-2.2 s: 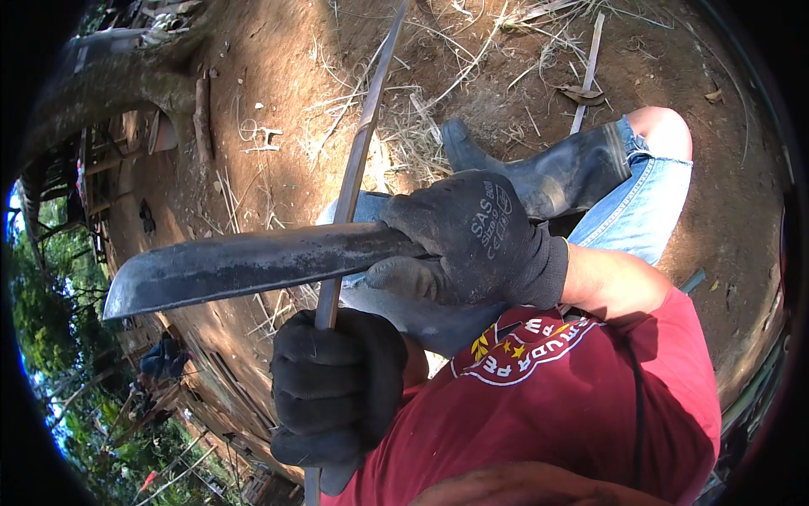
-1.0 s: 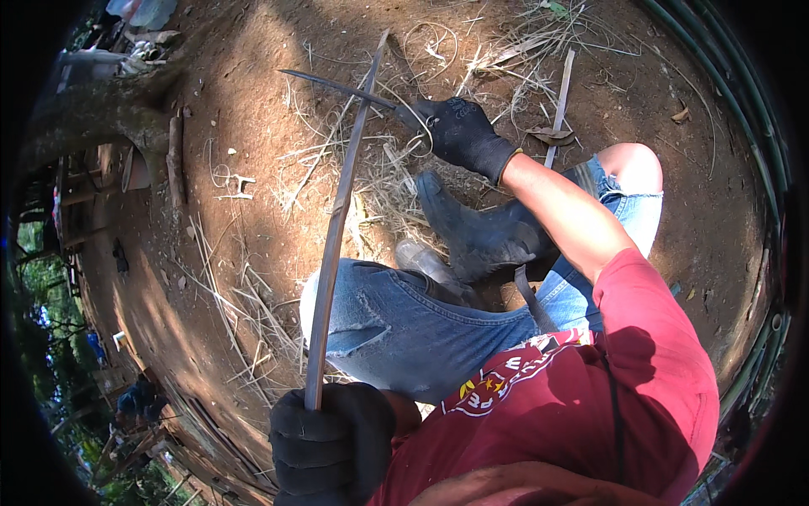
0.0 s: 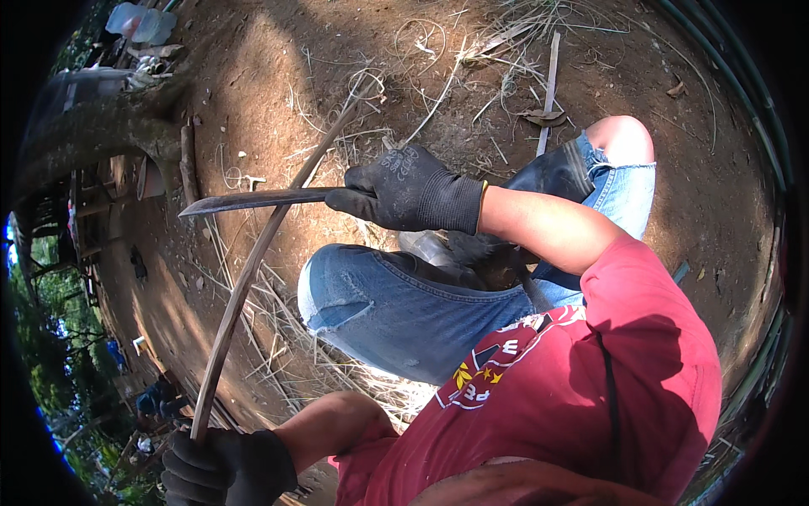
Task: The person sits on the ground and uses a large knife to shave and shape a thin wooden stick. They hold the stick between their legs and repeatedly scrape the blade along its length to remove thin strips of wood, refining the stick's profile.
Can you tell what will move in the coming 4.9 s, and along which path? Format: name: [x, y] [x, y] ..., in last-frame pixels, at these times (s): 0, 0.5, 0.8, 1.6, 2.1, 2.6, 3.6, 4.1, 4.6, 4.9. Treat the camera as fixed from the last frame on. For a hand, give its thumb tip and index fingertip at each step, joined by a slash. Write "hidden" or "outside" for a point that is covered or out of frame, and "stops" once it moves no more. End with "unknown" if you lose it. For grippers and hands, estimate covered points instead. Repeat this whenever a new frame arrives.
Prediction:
large knife with wooden handle: [303, 196] [318, 164] [389, 104] [421, 88] [475, 92] [503, 88] [471, 93] [474, 100] [464, 112] [478, 108]
long thin bamboo stick: [247, 276] [244, 265] [250, 281] [263, 286] [291, 303] [301, 290] [262, 260] [249, 282] [235, 271] [214, 259]
left hand: outside outside/[211, 499] [159, 503]/[192, 499] [327, 450]/[318, 453] outside/[261, 497] outside/[270, 502] [188, 484]/[203, 471] [182, 470]/[197, 468] [191, 497]/[162, 460] [143, 480]/[124, 449]
right hand: [334, 205]/[371, 197] [349, 171]/[369, 164] [400, 114]/[419, 112] [421, 84]/[439, 108] [481, 89]/[459, 113] [485, 97]/[473, 96] [466, 104]/[455, 100] [466, 113]/[456, 106] [458, 127]/[445, 119] [475, 125]/[459, 117]

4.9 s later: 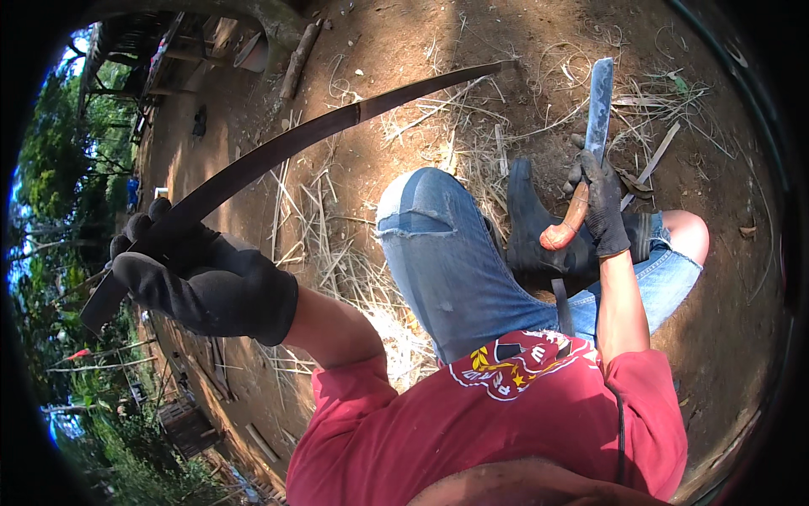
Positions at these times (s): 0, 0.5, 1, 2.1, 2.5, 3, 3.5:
large knife with wooden handle: [594, 142] [601, 140] [593, 147] [495, 174] [481, 80] [421, 78] [451, 83]
long thin bamboo stick: [348, 116] [284, 136] [209, 113] [448, 189] [374, 144] [368, 143] [385, 143]
left hand: [119, 277]/[120, 238] [125, 259]/[122, 221] [93, 209]/[95, 175] [391, 339]/[353, 309] [261, 307]/[255, 283] [259, 306]/[251, 285] [279, 316]/[264, 289]
right hand: [586, 153]/[575, 140] [593, 150]/[584, 137] [587, 156]/[575, 144] [501, 207]/[508, 188] [483, 77]/[482, 103] [423, 84]/[447, 116] [446, 86]/[461, 122]

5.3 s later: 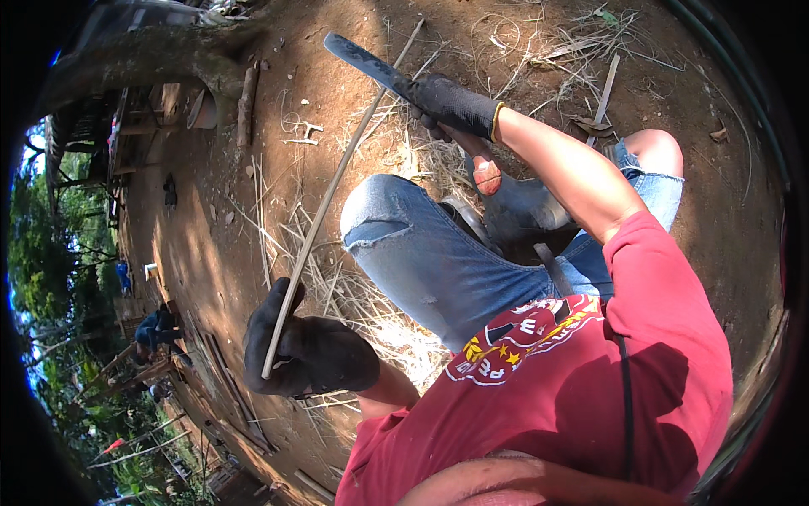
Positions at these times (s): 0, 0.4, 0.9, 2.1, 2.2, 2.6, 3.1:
large knife with wooden handle: [399, 83] [381, 103] [366, 116] [384, 105] [373, 113] [323, 202] [339, 173]
long thin bamboo stick: [339, 173] [336, 180] [323, 201] [337, 202] [330, 200] [335, 191] [320, 269]
left hand: [286, 345]/[260, 327] [274, 349]/[257, 334] [275, 354]/[264, 334] [281, 374]/[260, 348] [278, 369]/[255, 349] [273, 365]/[257, 347] [283, 366]/[264, 358]
right hand: [396, 88]/[416, 120] [382, 108]/[405, 137] [374, 122]/[396, 147] [394, 110]/[422, 146] [380, 120]/[402, 155] [352, 209]/[362, 210] [345, 186]/[371, 204]

